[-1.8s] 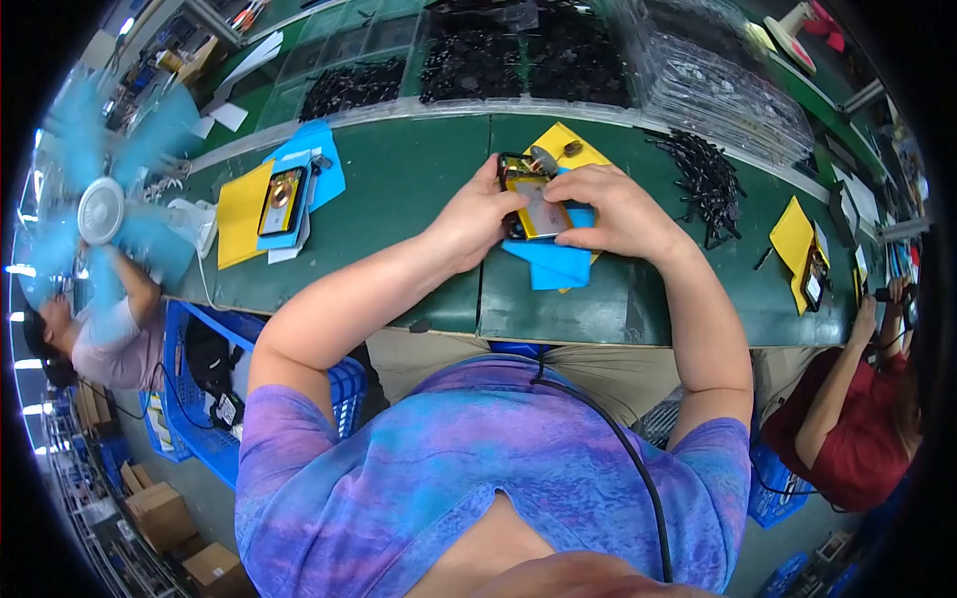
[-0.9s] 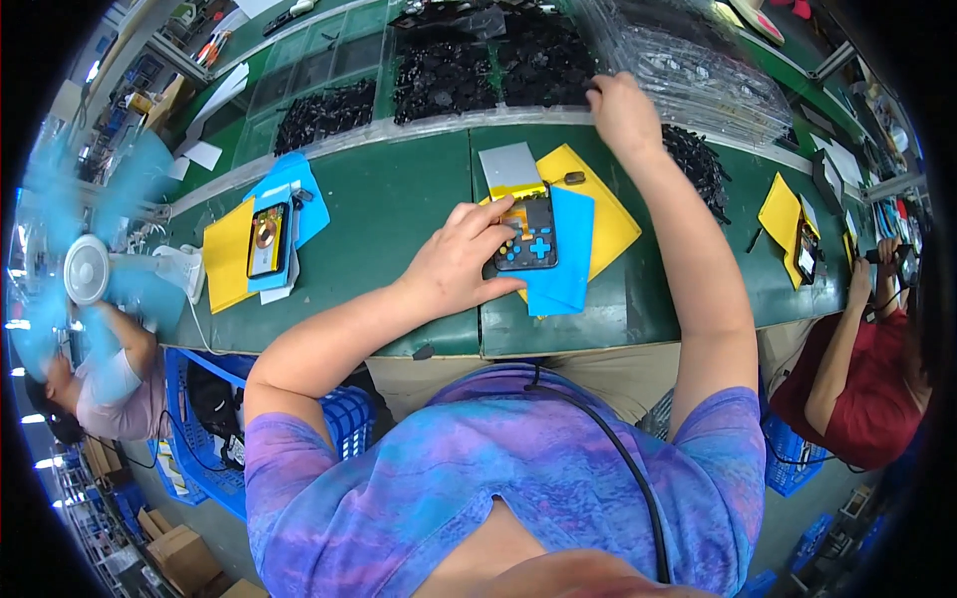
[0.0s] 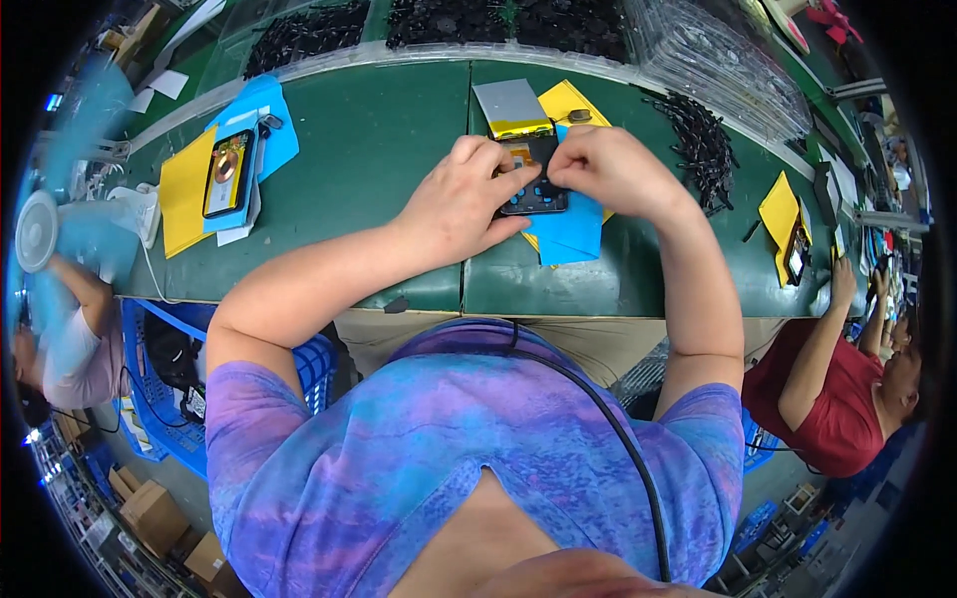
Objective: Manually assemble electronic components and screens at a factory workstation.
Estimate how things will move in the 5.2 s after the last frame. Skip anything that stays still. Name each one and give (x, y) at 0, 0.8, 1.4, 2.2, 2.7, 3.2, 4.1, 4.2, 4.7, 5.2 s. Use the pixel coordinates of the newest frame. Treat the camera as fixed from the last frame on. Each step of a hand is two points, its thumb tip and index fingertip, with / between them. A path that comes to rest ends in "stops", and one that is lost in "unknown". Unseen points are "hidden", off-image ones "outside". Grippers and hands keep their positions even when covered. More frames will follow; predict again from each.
four-lobed black rubber button pad: hidden hidden (510, 29) (562, 112) (517, 183) stops
black rubber button strip: hidden hidden hidden hidden hidden hidden (694, 93) (681, 81) (610, 80) (590, 91)
left hand: (516, 225)/(534, 174) (512, 223)/(527, 150) (524, 221)/(536, 149) (518, 221)/(530, 143) (521, 212)/(528, 134) (522, 210)/(531, 132) (509, 217)/(526, 134) (509, 218)/(527, 135) (510, 214)/(519, 126) (515, 212)/(517, 123)
right hand: (558, 178)/(558, 173) (556, 165)/(556, 156) (525, 34)/(522, 24) (582, 136)/(581, 124) (535, 180)/(541, 178) (542, 178)/(535, 170) (708, 86)/(705, 82) (710, 85)/(700, 76) (655, 84)/(638, 69) (630, 99)/(622, 84)

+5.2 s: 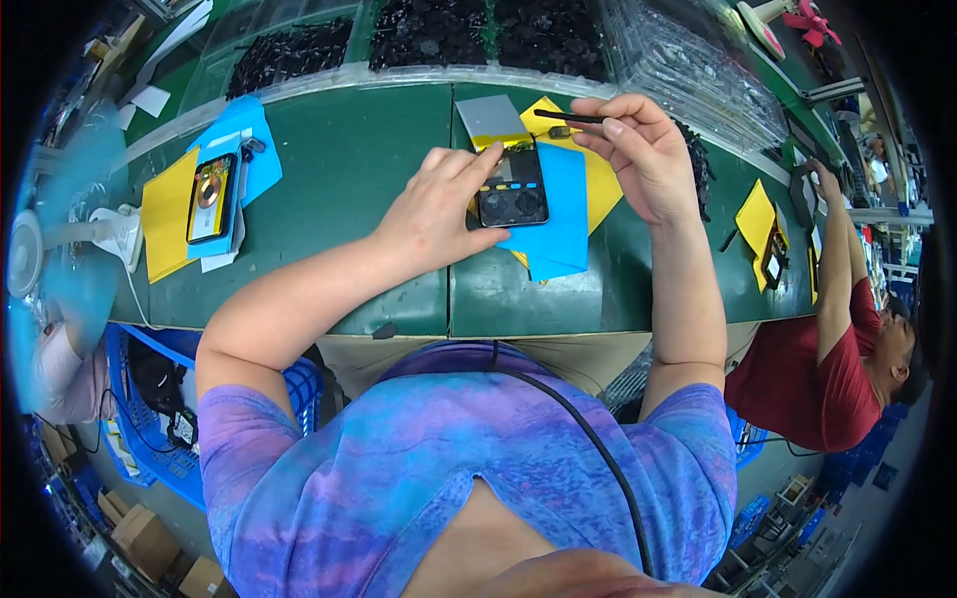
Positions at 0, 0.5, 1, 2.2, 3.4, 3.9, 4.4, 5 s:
black handheld console casing with battery: (511, 184) (505, 186) (499, 188) (510, 180) (503, 185) (502, 190) (496, 178) (494, 174)
black rubber button strip: (570, 117) (518, 167) (493, 181) (503, 184) (501, 192) (501, 192) hidden hidden
right hand: (609, 123)/(601, 108) (541, 166)/(523, 160) (499, 182)/(492, 172) (544, 198)/(522, 186) (536, 209)/(537, 201) (565, 184)/(549, 169) (710, 25)/(728, 33) (703, 28)/(722, 36)

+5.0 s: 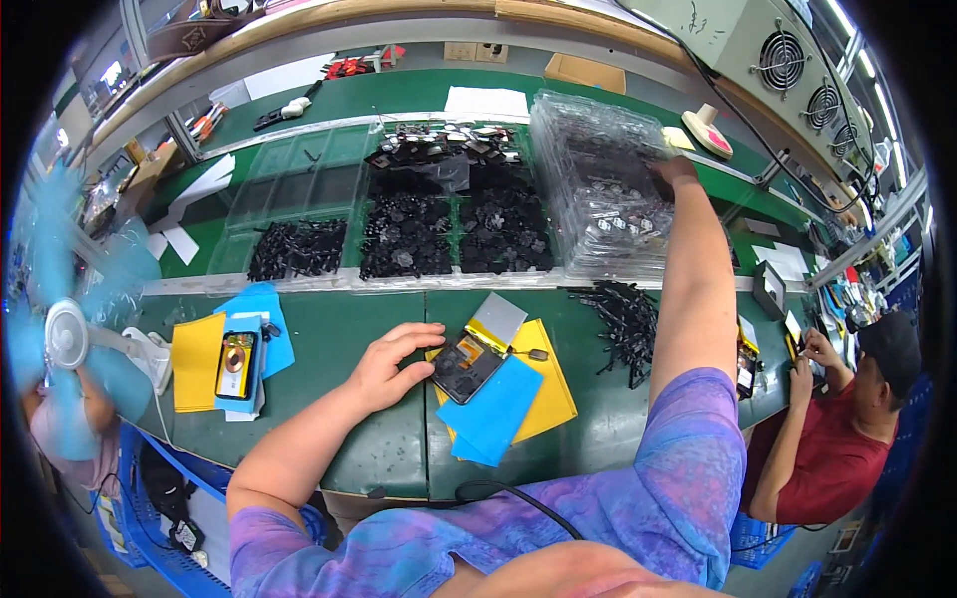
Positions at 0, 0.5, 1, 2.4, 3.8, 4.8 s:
black circuit board with white button contacts: hidden (618, 164) (447, 309) (430, 318) (446, 317) (447, 320)
left hand: (433, 371)/(442, 343) (428, 360)/(436, 347) (435, 308)/(448, 300) (434, 316)/(432, 303) (443, 324)/(445, 309) (447, 325)/(447, 309)
right hand: (650, 165)/(669, 165) (633, 173)/(638, 164) (479, 320)/(478, 298) (470, 346)/(466, 339) (467, 325)/(471, 323) (468, 326)/(470, 325)

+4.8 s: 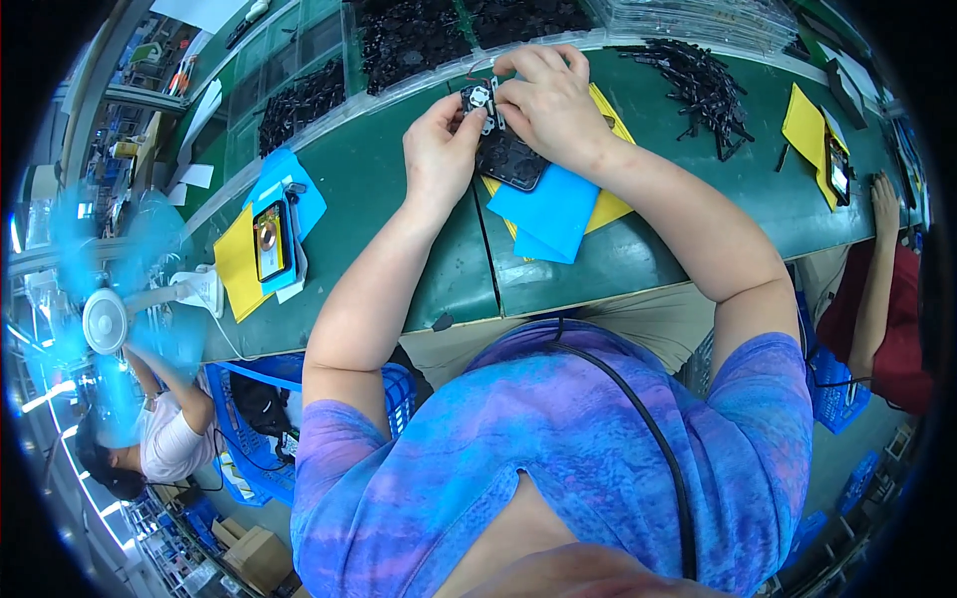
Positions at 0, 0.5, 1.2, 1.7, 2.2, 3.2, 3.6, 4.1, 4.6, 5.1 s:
black handheld console casing with battery: (514, 157) (514, 157) (514, 157) (514, 157) (514, 157) (525, 153) (544, 148) stops
black circuit board with white button contacts: (480, 105) (484, 107) (487, 110) (489, 110) (487, 110) (541, 145) (556, 141) (559, 135) (556, 154) (556, 161)
left hand: (482, 111)/(479, 96) (481, 109)/(484, 96) (484, 116)/(486, 103) (490, 115)/(491, 101) (500, 121)/(488, 104) (511, 199)/(495, 179) (531, 206)/(522, 165) (534, 209)/(532, 179) (532, 206)/(518, 160) (534, 203)/(517, 145)
right hand: (506, 104)/(508, 102) (506, 105)/(511, 96) (510, 111)/(514, 105) (509, 111)/(514, 98) (516, 107)/(518, 94) (569, 161)/(553, 115) (585, 152)/(563, 109) (590, 149)/(562, 107) (591, 166)/(561, 124) (584, 172)/(562, 134)

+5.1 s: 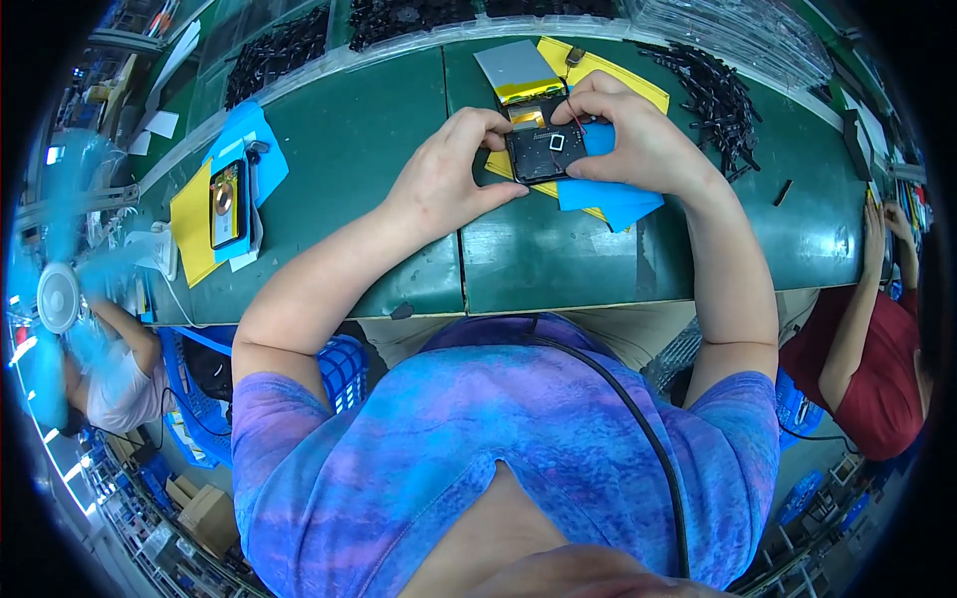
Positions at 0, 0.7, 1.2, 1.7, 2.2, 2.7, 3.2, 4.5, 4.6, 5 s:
black handheld console casing with battery: (541, 138) (541, 138) (540, 138) (539, 135) (539, 132) (539, 134) (536, 133) (532, 130) (528, 129) (524, 130)

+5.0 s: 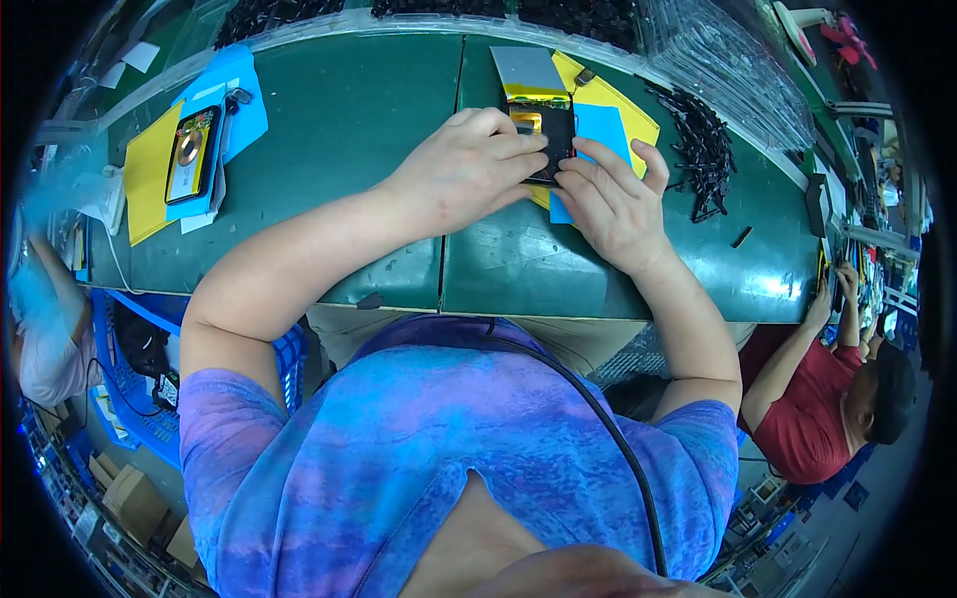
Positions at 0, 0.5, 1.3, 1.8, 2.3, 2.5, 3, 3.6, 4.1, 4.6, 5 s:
black handheld console casing with battery: (543, 139) (547, 141) (555, 149) (784, 229) (785, 248) (787, 253) (794, 274) stops
blue cloth: (595, 144) (595, 144) (549, 217) (766, 239) (775, 269) (786, 296) stops
yellow cloth: (610, 120) (610, 120) (610, 120) (610, 120) (610, 120) (610, 120) (507, 201) (631, 232) stops
black handheld console casing with battery: (193, 154) (193, 154) (193, 154) (193, 154) (203, 130) (208, 120) (406, 91) (511, 135) (531, 121) (551, 72) (542, 74)
blue cloth: (206, 129) (206, 129) (206, 129) (206, 129) (212, 110) (218, 98) (437, 53) (525, 172) stops
left hand: (519, 192)/(540, 160) (524, 187)/(542, 160) (524, 210)/(550, 179) (508, 134)/(536, 72) (242, 148)/(192, 100) (227, 136)/(198, 98) (410, 133)/(402, 55) (474, 187)/(493, 93) (507, 158)/(511, 81) (484, 26)/(518, 20) (480, 15)/(516, 16)
right hand: (569, 192)/(566, 180) (608, 158)/(640, 134) (558, 142)/(551, 121) (789, 238)/(791, 224) (784, 252)/(800, 255) (799, 235)/(823, 234) (535, 178)/(527, 155) (517, 195)/(517, 125) (548, 135)/(544, 99) (563, 71)/(581, 34) (557, 97)/(563, 59)

